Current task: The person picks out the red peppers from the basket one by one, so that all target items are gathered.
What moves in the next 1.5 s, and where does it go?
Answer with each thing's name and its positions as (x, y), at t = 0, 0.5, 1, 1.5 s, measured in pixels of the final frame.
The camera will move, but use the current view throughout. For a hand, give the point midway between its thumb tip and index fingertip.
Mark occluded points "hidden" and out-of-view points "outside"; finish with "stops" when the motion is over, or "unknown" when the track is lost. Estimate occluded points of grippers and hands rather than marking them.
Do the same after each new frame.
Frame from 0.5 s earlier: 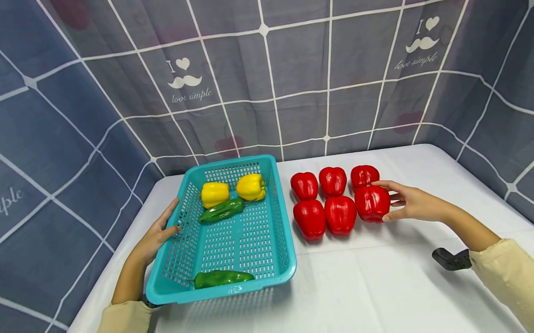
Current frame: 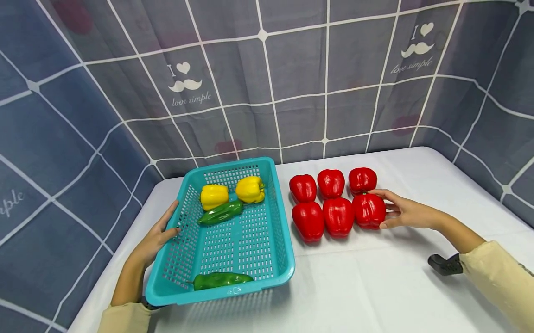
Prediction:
left hand: (174, 216) (174, 214) (177, 212) (171, 198)
right hand: (375, 211) (379, 205) (409, 169) (374, 146)

